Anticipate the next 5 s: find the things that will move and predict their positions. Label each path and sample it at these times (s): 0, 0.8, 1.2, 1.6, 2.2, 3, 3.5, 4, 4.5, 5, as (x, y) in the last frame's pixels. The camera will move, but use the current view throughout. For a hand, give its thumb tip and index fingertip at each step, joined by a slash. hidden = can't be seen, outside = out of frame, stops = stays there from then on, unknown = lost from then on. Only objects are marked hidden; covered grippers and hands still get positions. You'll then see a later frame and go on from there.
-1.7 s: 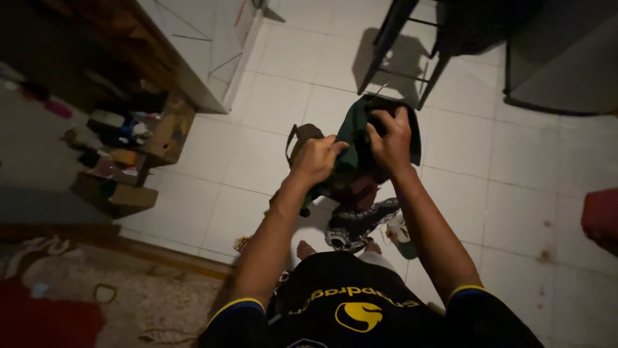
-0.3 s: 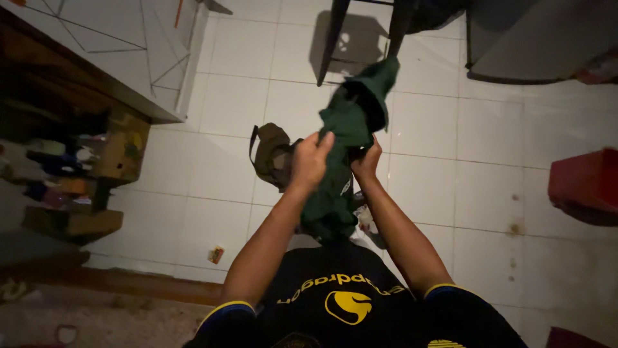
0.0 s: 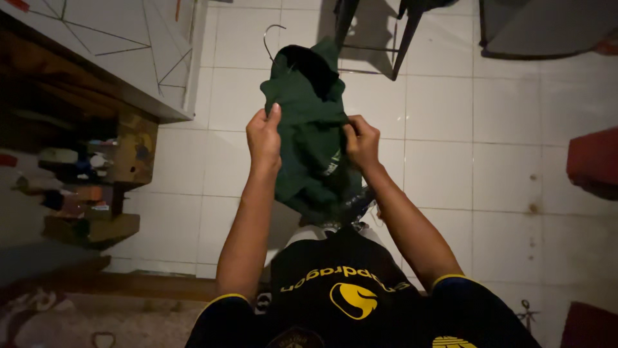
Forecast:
dark green shirt on a hanger: (309, 135) (276, 154) (271, 144) (284, 144) (289, 145) (269, 142) (196, 222) outside outside hidden
maroon bag: (344, 174) (344, 174) (344, 174) (334, 172) (338, 179) (333, 146) (278, 165) (231, 261) (240, 246) (291, 185)
left hand: (277, 107)/(277, 120) (281, 176)/(269, 145) (258, 164)/(253, 153) (284, 148)/(279, 140) (293, 143)/(288, 139) (262, 157)/(256, 151) (206, 244)/(198, 248) outside (223, 281)/(198, 274) (267, 173)/(255, 149)
right hand: (347, 125)/(345, 122) (287, 162)/(283, 156) (294, 170)/(295, 156) (347, 174)/(354, 172) (355, 187)/(358, 191) (330, 141)/(333, 134) (258, 179)/(258, 169) (205, 286)/(200, 278) (232, 276)/(222, 262) (270, 171)/(257, 158)

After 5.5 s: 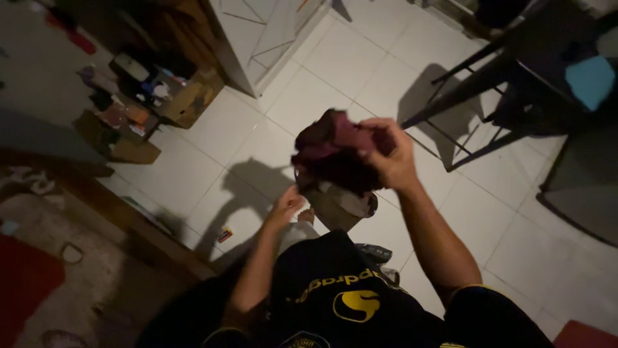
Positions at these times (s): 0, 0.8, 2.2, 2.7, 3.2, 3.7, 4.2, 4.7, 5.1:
maroon bag: (338, 155) (359, 123) outside outside outside outside outside stops
left hand: (304, 192)/(301, 180) (390, 67)/(385, 58) outside outside outside outside outside outside (572, 16)/(579, 23)
right hand: (363, 151)/(365, 124) (409, 75)/(415, 55) outside outside outside outside outside outside/(555, 5) (543, 69)/(558, 77)

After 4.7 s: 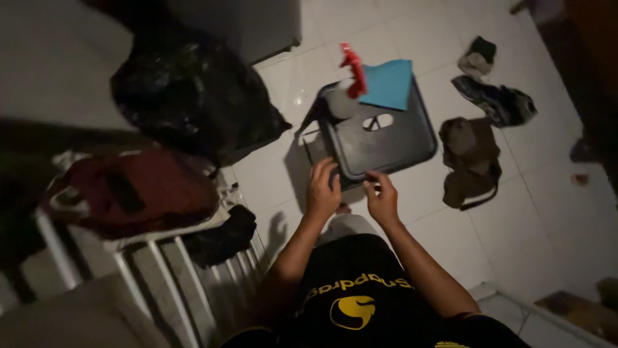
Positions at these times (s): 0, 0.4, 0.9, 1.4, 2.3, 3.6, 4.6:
brown shorts: (470, 162) (470, 162) (470, 162) (470, 162) (467, 157) (565, 63) outside
left hand: (335, 175)/(333, 163) (382, 146)/(380, 136) (445, 128)/(448, 119) (511, 149)/(514, 144) (460, 108)/(457, 103) outside outside
right hand: (366, 180)/(368, 170) (403, 120)/(405, 103) (432, 156)/(438, 140) (489, 189)/(494, 184) (436, 147)/(442, 144) (604, 78)/(606, 69) outside

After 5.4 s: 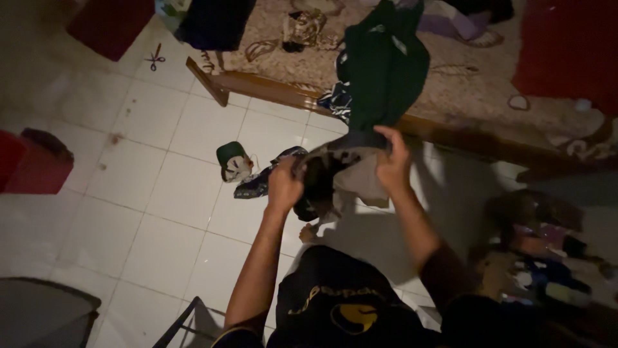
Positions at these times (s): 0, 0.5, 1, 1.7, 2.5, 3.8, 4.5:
brown shorts: (340, 176) (273, 130) (221, 152) outside outside outside outside
left hand: (301, 166)/(295, 156) (237, 138)/(231, 127) (230, 166)/(215, 162) outside outside outside outside
right hand: (384, 149)/(379, 128) (326, 101)/(324, 91) (243, 154)/(231, 147) (255, 304)/(249, 307) outside outside outside

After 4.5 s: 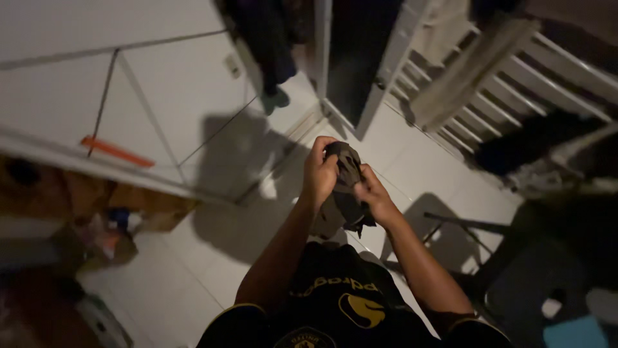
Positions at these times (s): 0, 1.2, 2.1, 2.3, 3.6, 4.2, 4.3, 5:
brown shorts: (343, 189) outside outside outside outside outside outside outside
left hand: (335, 156)/(337, 145) outside outside outside outside outside outside outside
right hand: (354, 185)/(352, 172) outside outside outside outside outside outside outside

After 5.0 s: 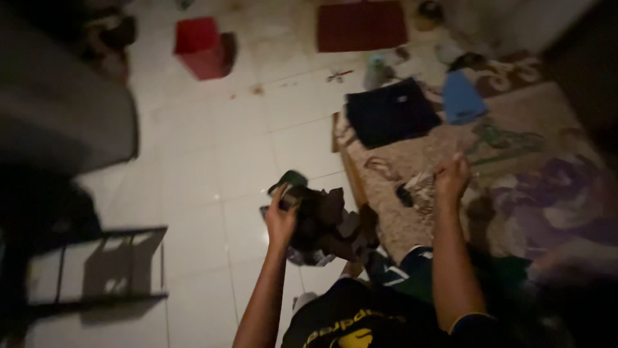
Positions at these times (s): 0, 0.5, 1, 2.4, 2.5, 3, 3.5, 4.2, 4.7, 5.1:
brown shorts: (317, 220) (197, 279) (125, 339) (125, 274) (117, 286) (101, 310) (99, 305) (118, 296) (128, 298) (116, 307)
thin wire hanger: (446, 174) (236, 276) (177, 281) (76, 245) (73, 247) (58, 257) (47, 261) (75, 255) (84, 271) (66, 272)
left hand: (297, 204)/(286, 186) (162, 247)/(151, 238) (134, 300)/(104, 290) (71, 316)/(50, 322) (74, 314)/(49, 325) (67, 326)/(48, 341) (30, 337)/outside outside outside outside
right hand: (451, 159)/(448, 158) (258, 290)/(245, 272) (169, 292)/(155, 281) (82, 254)/(74, 249) (78, 260)/(72, 258) (56, 273)/(50, 270) (129, 224)/(111, 213) (130, 180)/(124, 181) (143, 202)/(135, 197) (134, 211)/(125, 208)

